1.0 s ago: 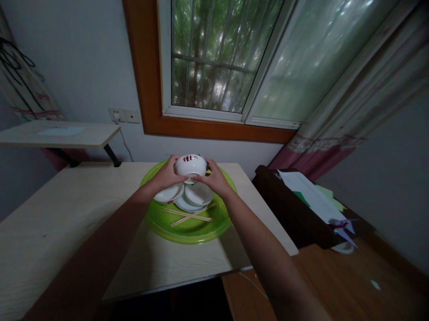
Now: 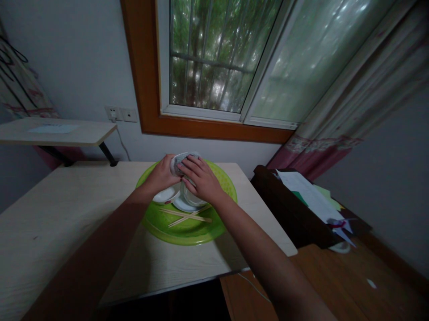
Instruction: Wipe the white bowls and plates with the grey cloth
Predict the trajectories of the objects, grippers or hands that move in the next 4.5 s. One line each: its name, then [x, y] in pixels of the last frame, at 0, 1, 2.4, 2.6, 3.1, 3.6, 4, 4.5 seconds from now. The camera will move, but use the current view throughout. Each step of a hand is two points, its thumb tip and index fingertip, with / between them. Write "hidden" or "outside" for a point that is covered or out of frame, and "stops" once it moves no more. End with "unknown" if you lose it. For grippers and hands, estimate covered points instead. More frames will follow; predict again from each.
grey cloth: [184, 160] [188, 157] [191, 161] [186, 158] [196, 160] [192, 158] [191, 158] [197, 158]
right hand: [185, 180]/[177, 167] [190, 176]/[183, 160] [191, 175]/[186, 159] [185, 181]/[176, 166] [195, 171]/[192, 157] [191, 173]/[188, 157] [189, 176]/[184, 161] [194, 170]/[193, 155]

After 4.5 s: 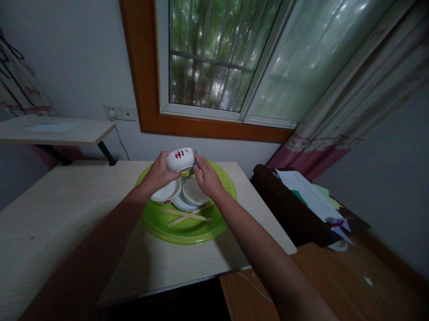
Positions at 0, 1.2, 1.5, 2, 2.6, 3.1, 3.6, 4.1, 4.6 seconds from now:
white bowl with red pattern: [180, 160] [176, 160] [176, 160] [176, 165] [181, 160] [178, 158] [175, 169] stops
grey cloth: [196, 157] [187, 157] [188, 157] [189, 158] [196, 159] [191, 157] [194, 167] [192, 167] [196, 169]
left hand: [179, 172]/[172, 156] [179, 171]/[172, 156] [179, 171]/[172, 156] [180, 174]/[175, 158] [180, 173]/[172, 156] [181, 171]/[173, 154] [174, 183]/[165, 164] [175, 185]/[165, 167] [174, 186]/[166, 169]
right hand: [194, 169]/[193, 154] [189, 175]/[183, 160] [189, 174]/[184, 158] [187, 177]/[180, 162] [194, 168]/[193, 155] [187, 170]/[188, 154] [190, 177]/[189, 163] [189, 184]/[187, 166] [190, 184]/[191, 165]

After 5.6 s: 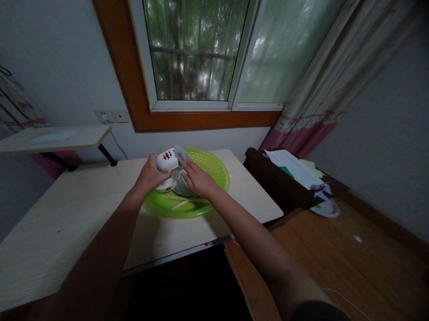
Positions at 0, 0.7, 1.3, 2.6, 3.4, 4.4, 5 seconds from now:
white bowl with red pattern: [168, 160] [165, 160] [165, 159] [170, 164] [177, 163] [168, 165] [166, 163]
grey cloth: [180, 153] [177, 154] [177, 153] [184, 154] [196, 161] [177, 154] [175, 154]
right hand: [183, 174]/[178, 156] [181, 179]/[175, 161] [181, 178]/[175, 161] [179, 177]/[176, 157] [182, 174]/[190, 152] [178, 178]/[173, 159] [177, 180]/[170, 162]

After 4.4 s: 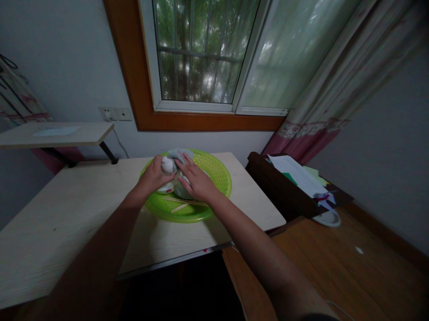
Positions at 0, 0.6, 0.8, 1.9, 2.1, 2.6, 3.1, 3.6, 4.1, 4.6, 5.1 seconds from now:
white bowl with red pattern: [170, 166] [167, 164] [170, 160] [173, 162] [172, 166] [174, 161] [171, 166] [175, 162] [165, 159] stops
grey cloth: [180, 155] [178, 155] [181, 154] [187, 157] [180, 156] [190, 156] [179, 156] [191, 156] [177, 152] [179, 153] [181, 152]
left hand: [174, 175]/[165, 162] [172, 172]/[163, 160] [173, 172]/[163, 160] [173, 174]/[165, 161] [173, 175]/[167, 164] [173, 174]/[164, 160] [173, 174]/[166, 162] [174, 175]/[165, 161] [172, 171]/[159, 158] stops
right hand: [180, 179]/[176, 159] [178, 181]/[172, 163] [180, 176]/[179, 156] [183, 172]/[185, 153] [178, 179]/[173, 161] [187, 167]/[188, 154] [178, 180]/[173, 161] [189, 166]/[188, 153] [178, 181]/[173, 162] [179, 180]/[175, 161] [181, 176]/[180, 157]

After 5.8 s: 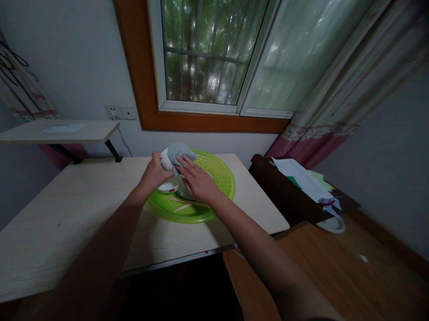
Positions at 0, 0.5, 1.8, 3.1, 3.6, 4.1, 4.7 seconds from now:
white bowl with red pattern: [170, 159] [173, 158] [180, 163] [182, 162] [183, 164] [177, 165] [177, 162]
grey cloth: [180, 152] [189, 153] [194, 155] [202, 161] [196, 160] [185, 157] [188, 157]
left hand: [173, 171]/[164, 158] [177, 171]/[165, 158] [176, 175]/[172, 162] [179, 177]/[170, 158] [178, 177]/[175, 160] [179, 176]/[171, 163] [178, 175]/[169, 160]
right hand: [185, 180]/[175, 165] [186, 175]/[187, 154] [190, 168]/[192, 150] [187, 175]/[198, 154] [190, 171]/[194, 153] [183, 177]/[179, 158] [186, 175]/[186, 154]

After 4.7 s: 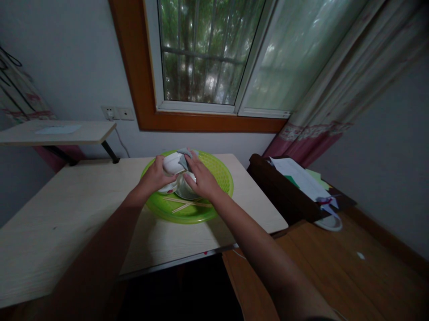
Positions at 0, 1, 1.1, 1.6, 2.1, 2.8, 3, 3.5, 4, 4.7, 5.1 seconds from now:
white bowl with red pattern: [175, 163] [171, 164] [171, 164] [170, 161] [172, 159] [172, 164] [174, 164] [173, 156] [165, 155] [172, 162] [177, 162]
left hand: [176, 176]/[166, 161] [175, 174]/[167, 162] [175, 174]/[167, 162] [174, 171]/[164, 159] [175, 171]/[164, 159] [175, 175]/[168, 162] [176, 174]/[168, 161] [174, 170]/[161, 157] [172, 168]/[158, 155] [176, 174]/[166, 160] [177, 175]/[167, 160]
right hand: [184, 176]/[184, 155] [178, 178]/[171, 163] [178, 177]/[172, 162] [181, 175]/[178, 156] [184, 170]/[184, 152] [178, 179]/[172, 161] [185, 171]/[181, 153] [189, 167]/[188, 152] [181, 176]/[178, 157] [182, 176]/[180, 155] [184, 173]/[189, 150]

